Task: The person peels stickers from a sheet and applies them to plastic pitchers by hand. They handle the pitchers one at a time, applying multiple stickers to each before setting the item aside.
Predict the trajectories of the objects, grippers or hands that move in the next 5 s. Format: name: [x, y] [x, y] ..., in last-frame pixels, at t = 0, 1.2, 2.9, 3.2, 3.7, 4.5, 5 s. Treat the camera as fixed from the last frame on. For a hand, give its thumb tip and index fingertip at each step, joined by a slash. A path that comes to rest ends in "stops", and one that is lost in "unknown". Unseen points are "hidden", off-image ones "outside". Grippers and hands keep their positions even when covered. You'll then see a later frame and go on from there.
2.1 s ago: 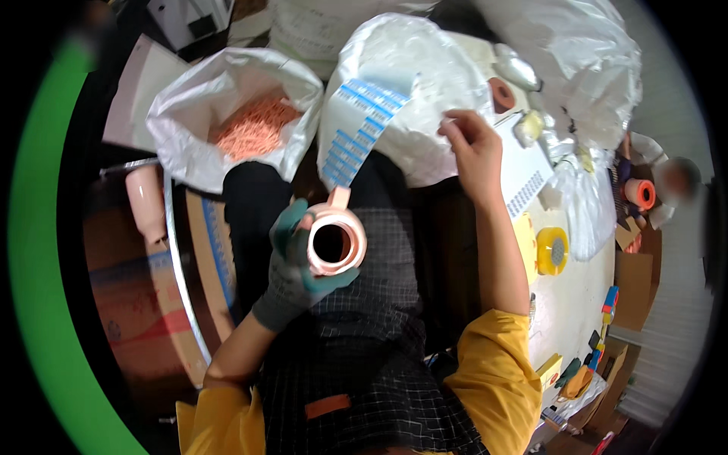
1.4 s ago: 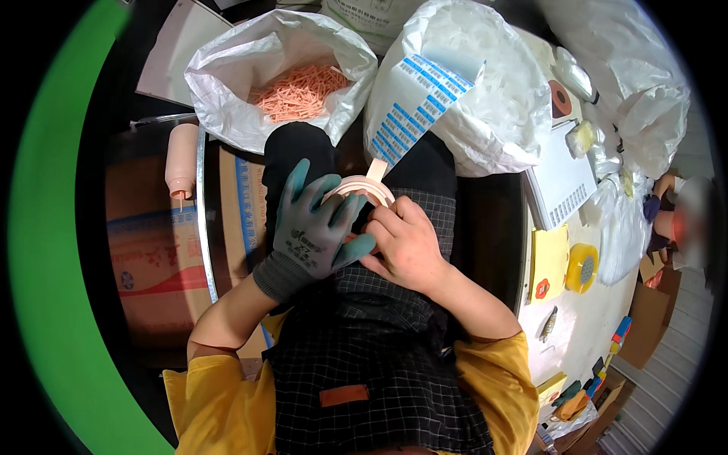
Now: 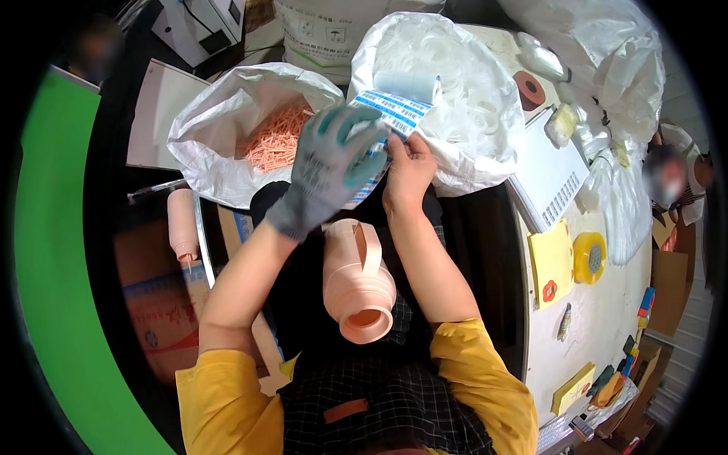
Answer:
pink plastic pitcher: [357, 279] [332, 284] [361, 255] [368, 226] [368, 226] [368, 226] [355, 250]
roll strip of blue barcode labels: [392, 116] [379, 126] stops
small metal knife: [564, 323] [564, 323] [576, 314] [593, 295] [583, 193] [513, 218] [383, 248]
small black logo sticker: hidden hidden hidden hidden [564, 176] [469, 209] [362, 244]
left hand: [376, 163]/[380, 141] [276, 267]/[271, 256] [350, 261]/[335, 224] [436, 257]/[454, 220] [511, 247]/[534, 213] [471, 312]/[481, 281] [360, 291]/[361, 287]
right hand: [387, 134]/[388, 124] [373, 343]/[390, 279] [559, 302]/[570, 298] [574, 280]/[577, 279] [566, 189]/[569, 191] [496, 221]/[495, 205] [381, 254]/[372, 241]

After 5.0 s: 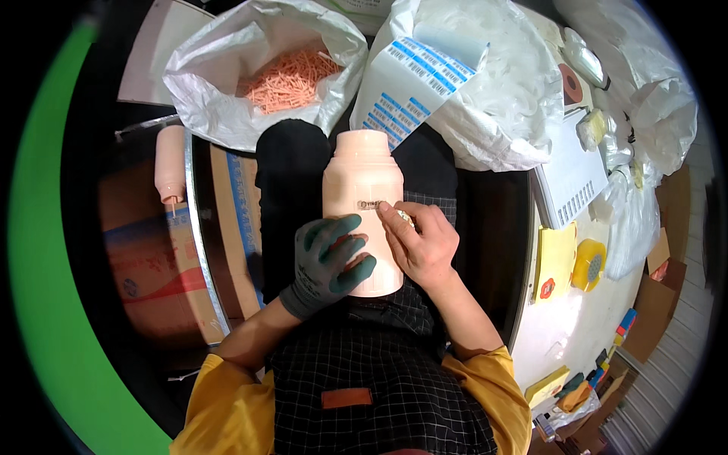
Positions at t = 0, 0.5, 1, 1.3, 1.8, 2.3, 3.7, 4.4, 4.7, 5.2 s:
pink plastic pitcher: [363, 210] [361, 211] [363, 213] [356, 213] [335, 224] [369, 191] [359, 214] [358, 213] [400, 236] [639, 224]
small metal knife: [404, 217] [403, 212] [426, 208] [400, 221] [498, 264] [550, 289] [391, 194] [406, 208] [453, 234] [505, 265]
small black logo sticker: [371, 205] [368, 192] [372, 191] [356, 193] hidden hidden hidden hidden hidden hidden
orange flower-shaped sticker: [547, 288] [547, 288] [547, 288] [547, 288] [547, 288] [547, 288] [358, 215] [337, 217] [365, 225] [663, 231]
left hand: [360, 256]/[364, 252] [358, 253]/[360, 252] [361, 254]/[365, 223] [346, 239]/[343, 203] [335, 139]/[337, 129] [533, 280]/[543, 265] [368, 299]/[346, 262] [344, 265]/[342, 231] [364, 303]/[344, 252] [395, 320]/[422, 301]
right hand: [390, 219]/[384, 204] [390, 217]/[385, 199] [415, 216]/[422, 192] [392, 226]/[397, 200] [490, 265]/[497, 254] [550, 284]/[551, 290] [364, 205]/[390, 195] [375, 225]/[400, 193] [420, 305]/[432, 292] [623, 241]/[633, 253]

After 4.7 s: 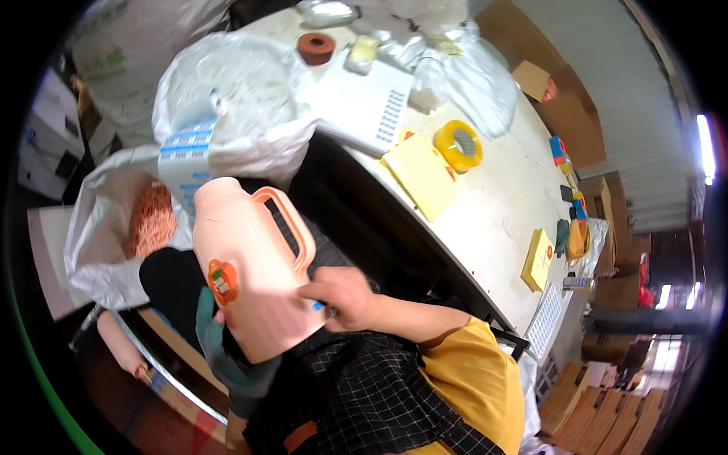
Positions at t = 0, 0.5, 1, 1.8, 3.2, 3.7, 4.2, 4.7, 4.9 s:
pink plastic pitcher: [253, 268] [470, 75] [502, 110] stops
pink plastic pitcher: [122, 344] [122, 344] [122, 344] [122, 344] [131, 342] [140, 272] [211, 277] [189, 296] [129, 280]
small metal knife: [290, 233] [360, 215] [413, 203] hidden [465, 215] stops
orange flower-shaped sticker: [222, 281] [488, 55] hidden hidden hidden hidden hidden hidden hidden
left hand: [271, 334]/[218, 309] [313, 329]/[311, 299] [317, 322]/[322, 297] [337, 322]/[337, 297] [140, 360]/[148, 378] [159, 339]/[120, 329] [236, 320]/[204, 302] [216, 311]/[181, 308] [160, 284]/[102, 314]
right hand: [316, 303]/[300, 287] [461, 100]/[480, 98] [405, 206]/[410, 197] [367, 231]/[367, 229] [294, 255]/[287, 242] [203, 335]/[158, 304] [219, 317]/[198, 279] [200, 324]/[168, 286] [156, 314]/[116, 271]

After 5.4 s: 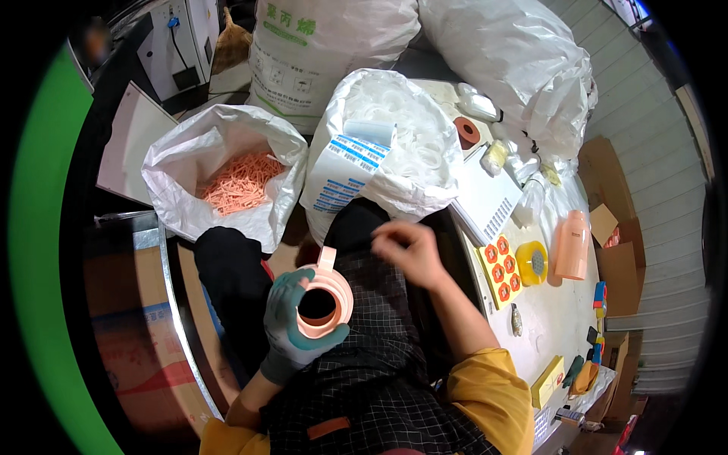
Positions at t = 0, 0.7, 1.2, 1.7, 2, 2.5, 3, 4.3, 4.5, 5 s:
pink plastic pitcher: [321, 298] [332, 288] [313, 267] [316, 266] [317, 275] [340, 306] [335, 304] [313, 289] [312, 290] [303, 294]
blue barcode sticker: hidden hidden hidden hidden hidden hidden [351, 184] [268, 273] [265, 278] [259, 279]
clear plastic ring: hidden [353, 214] [337, 238] [321, 262] [312, 276] hidden hidden hidden hidden hidden
left hand: [340, 323]/[303, 277] [338, 314]/[311, 279] [319, 307]/[307, 286] [301, 285]/[298, 271] [299, 279]/[289, 274] [335, 320]/[341, 310] [340, 188]/[345, 174] [261, 279]/[258, 274] [257, 284]/[253, 275] [250, 290]/[243, 287]
right hand: [379, 245]/[375, 230] [362, 239]/[368, 230] [321, 316]/[315, 291] [321, 314]/[326, 295] [320, 312]/[331, 295] [350, 202]/[354, 188] [351, 192]/[356, 190] [344, 346]/[349, 300] [343, 345]/[344, 307] [345, 343]/[336, 310]

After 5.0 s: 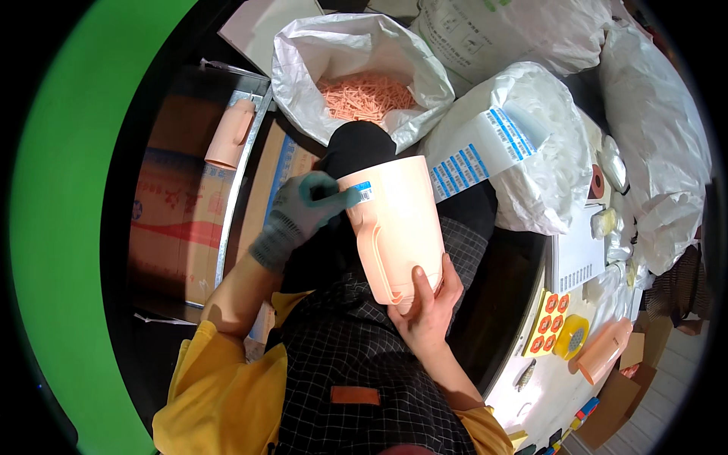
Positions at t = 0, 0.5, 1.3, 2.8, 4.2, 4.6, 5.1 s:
pink plastic pitcher: [394, 231] [440, 273] [443, 259] [432, 233] [419, 244] [422, 244] [411, 238]
small metal knife: [524, 375] [524, 375] [543, 364] [471, 241] [454, 247] [462, 242] [443, 269]
small black logo sticker: hidden hidden hidden [450, 229] [430, 237] [437, 236] hidden
left hand: [346, 196]/[340, 190] [352, 257]/[360, 240] [467, 267]/[491, 249] [418, 256]/[428, 240] [416, 284]/[420, 266] [422, 282]/[424, 256] [405, 209]/[409, 195]
right hand: [397, 299]/[421, 266] [463, 225]/[481, 200] [536, 359]/[540, 360] [454, 252]/[462, 235] [439, 255]/[441, 236] [457, 256]/[471, 236] [427, 268]/[440, 249]

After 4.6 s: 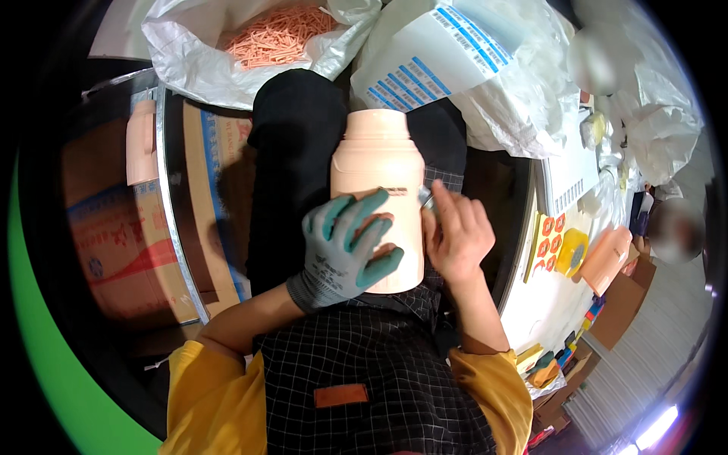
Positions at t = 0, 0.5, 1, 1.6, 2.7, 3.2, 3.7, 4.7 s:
pink plastic pitcher: [378, 201] [361, 205] [359, 201] [367, 143] [362, 189] [368, 189] [370, 187] [626, 208]
small metal knife: [427, 198] [404, 237] [545, 237] [544, 237] [449, 191] [416, 171] [405, 174] hidden
blue barcode sticker: hidden hidden [349, 247] [365, 246] hidden hidden hidden hidden
orange flower-shaped sticker: [544, 247] hidden hidden [531, 247] [418, 213] [371, 195] [376, 194] [652, 225]
left hand: [389, 249]/[382, 221] [339, 177]/[339, 157] [390, 105]/[395, 84] [530, 219]/[543, 208] [379, 306]/[388, 263] [376, 273]/[359, 222] [360, 259]/[364, 219] [385, 287]/[410, 271]
right hand: [425, 208]/[436, 183] [390, 235]/[400, 211] [541, 235]/[538, 233] [544, 231]/[544, 237] [432, 194]/[444, 193] [387, 182]/[413, 172] [392, 176]/[424, 156] [619, 239]/[627, 247]

